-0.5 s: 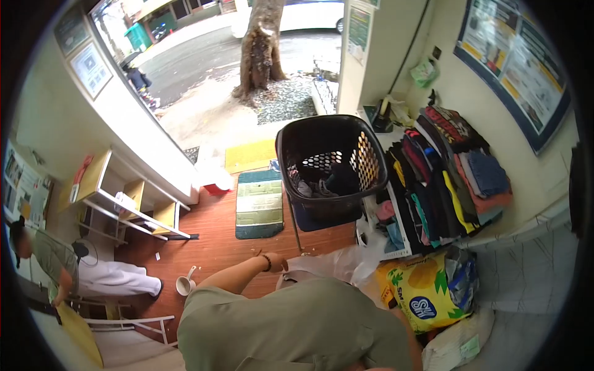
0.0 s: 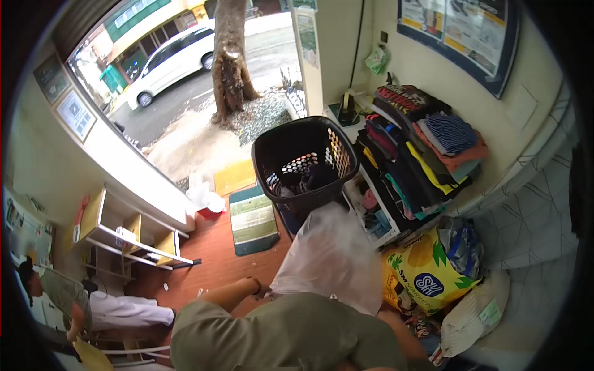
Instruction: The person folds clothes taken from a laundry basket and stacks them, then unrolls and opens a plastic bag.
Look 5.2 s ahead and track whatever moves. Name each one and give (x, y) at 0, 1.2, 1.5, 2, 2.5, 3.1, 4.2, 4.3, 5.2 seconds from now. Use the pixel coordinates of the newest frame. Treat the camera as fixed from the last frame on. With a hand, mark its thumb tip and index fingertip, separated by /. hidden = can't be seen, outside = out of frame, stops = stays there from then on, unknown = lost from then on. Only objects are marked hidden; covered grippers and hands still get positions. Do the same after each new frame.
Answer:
translucent white plastic bag: (329, 260) (360, 281) (348, 298) (332, 282) (333, 284) (323, 294) (349, 295) (349, 294) (398, 263)
left hand: (265, 288)/(270, 285) (283, 251)/(279, 243) (265, 282)/(263, 278) (292, 229)/(303, 226) (303, 233)/(312, 238) (264, 260)/(268, 242) (312, 248)/(320, 253) (313, 251)/(321, 253) (353, 244)/(361, 232)
right hand: (380, 308)/(383, 301) (394, 341)/(411, 339) (354, 341)/(358, 340) (380, 326)/(394, 320) (374, 326)/(378, 321) (393, 324)/(395, 315) (340, 350)/(353, 339) (355, 350)/(364, 341) (435, 267)/(433, 259)

